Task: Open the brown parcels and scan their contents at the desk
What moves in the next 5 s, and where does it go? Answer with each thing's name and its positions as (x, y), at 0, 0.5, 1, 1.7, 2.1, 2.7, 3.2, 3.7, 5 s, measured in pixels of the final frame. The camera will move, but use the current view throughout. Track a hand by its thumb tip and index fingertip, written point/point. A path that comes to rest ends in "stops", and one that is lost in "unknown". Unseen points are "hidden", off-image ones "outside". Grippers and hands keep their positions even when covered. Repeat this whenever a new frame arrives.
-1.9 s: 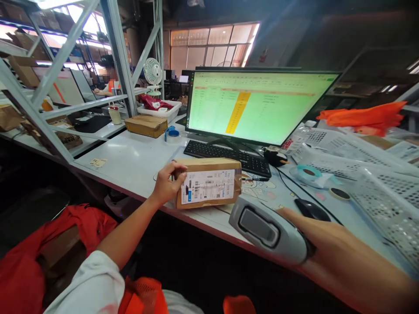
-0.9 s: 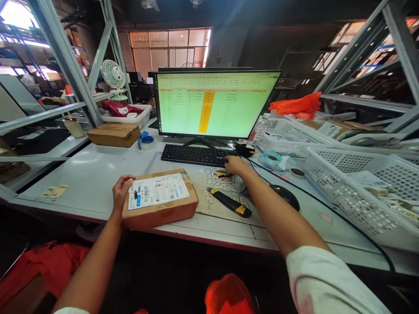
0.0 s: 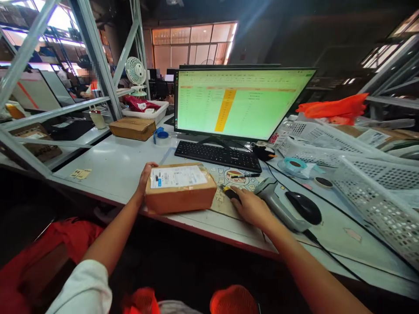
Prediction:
brown cardboard parcel with white shipping label: (180, 188) (189, 182) (198, 176) (185, 189) (184, 190) (185, 195) (173, 176) (204, 179) (209, 193)
black and yellow utility knife: (234, 195) (224, 174) (248, 185) (247, 209) (236, 220) (234, 255) (261, 256) (248, 206) (252, 182)
right hand: (234, 199)/(230, 188) (227, 168)/(222, 160) (238, 172)/(238, 167) (231, 193)/(221, 182) (226, 203)/(220, 191) (221, 228)/(214, 212) (249, 230)/(248, 219) (237, 191)/(235, 183) (249, 191)/(244, 175)

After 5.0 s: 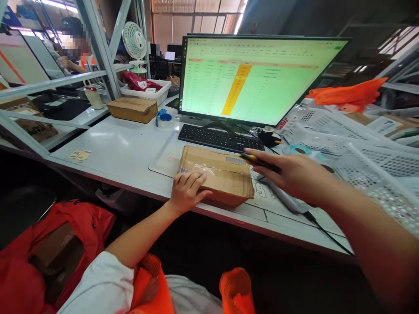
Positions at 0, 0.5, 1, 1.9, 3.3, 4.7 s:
brown cardboard parcel with white shipping label: (216, 175) (213, 181) (209, 180) (186, 168) (183, 172) (184, 163)
black and yellow utility knife: (263, 163) (210, 164) (222, 172) (240, 184) stops
left hand: (210, 191)/(206, 176) (207, 185)/(204, 177) (199, 186)/(195, 181) (175, 185)/(171, 181) (185, 173)/(177, 178) (152, 147)/(159, 154)
right hand: (259, 172)/(254, 157) (206, 165)/(198, 164) unknown

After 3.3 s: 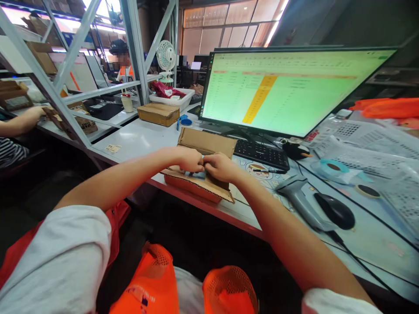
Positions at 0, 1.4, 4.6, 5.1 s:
left hand: (201, 171)/(193, 174) (174, 145)/(179, 153) unknown
right hand: (207, 166)/(202, 171) (237, 163)/(239, 166) unknown

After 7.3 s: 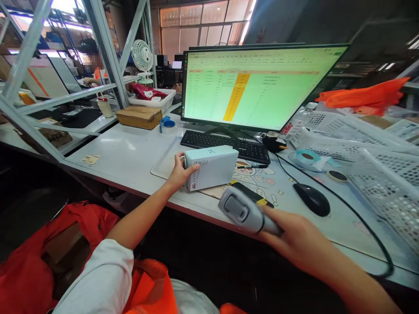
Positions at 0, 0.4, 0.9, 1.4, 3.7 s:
grey handheld barcode scanner: (250, 215) (258, 187) (225, 229) (276, 179) hidden
white and pale blue product box: (211, 167) (201, 168) (207, 169) (206, 170) hidden
left hand: (199, 163)/(186, 154) (188, 165)/(177, 152) (196, 165)/(183, 154) (194, 180)/(185, 162) (144, 222)/(142, 215)
right hand: (257, 225)/(246, 210) (262, 199)/(260, 192) (240, 241)/(228, 227) (272, 188)/(277, 185) unknown

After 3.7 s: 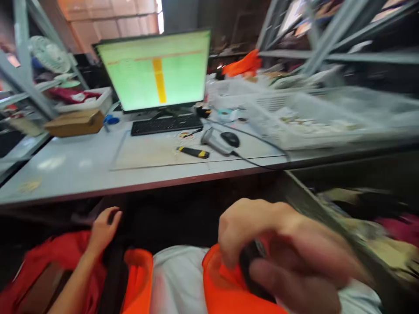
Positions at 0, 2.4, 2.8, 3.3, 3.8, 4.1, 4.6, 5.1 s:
grey handheld barcode scanner: (216, 142) hidden hidden (214, 139) (196, 125) (208, 116) (220, 144) hidden
brown cardboard parcel with white swan print: hidden outside (137, 175) (170, 164) (170, 164) (164, 156) (151, 147) (153, 147)
left hand: (120, 212)/(118, 209) outside (119, 195)/(114, 188) (147, 186)/(147, 171) (165, 187)/(166, 179) (156, 177)/(132, 158) (141, 160)/(128, 145) (141, 161)/(127, 146)
right hand: (255, 247)/(240, 220) (116, 185)/(118, 170) (185, 138)/(189, 132) (212, 146)/(217, 142) (199, 130)/(202, 122) (203, 125)/(208, 128) (203, 128)/(209, 127) (187, 128)/(188, 126)

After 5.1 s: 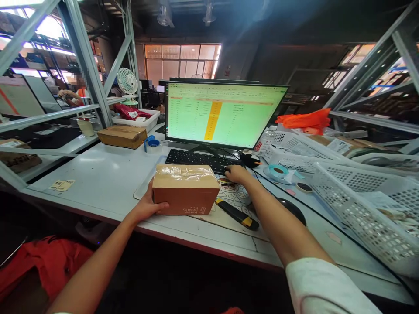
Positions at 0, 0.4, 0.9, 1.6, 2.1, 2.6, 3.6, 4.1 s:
black and yellow utility knife: (237, 215) (241, 215) (237, 194) (245, 214) (244, 209) (206, 204) (216, 181) (246, 184)
brown cardboard parcel with white swan print: (185, 189) (186, 189) (184, 193) (183, 194) (158, 182) (159, 187) (175, 191) (168, 182)
left hand: (168, 203)/(158, 177) (168, 203)/(157, 178) (165, 206)/(161, 183) (167, 206)/(160, 180) (163, 195)/(171, 164) (168, 199)/(176, 171) (164, 212)/(149, 179) (148, 203)/(134, 172)
right hand: (226, 174)/(226, 171) (215, 200)/(211, 189) (223, 178)/(222, 186) (221, 192)/(228, 204) (223, 185)/(225, 194) (193, 180)/(195, 179) (189, 190)/(177, 189) (223, 184)/(219, 184)

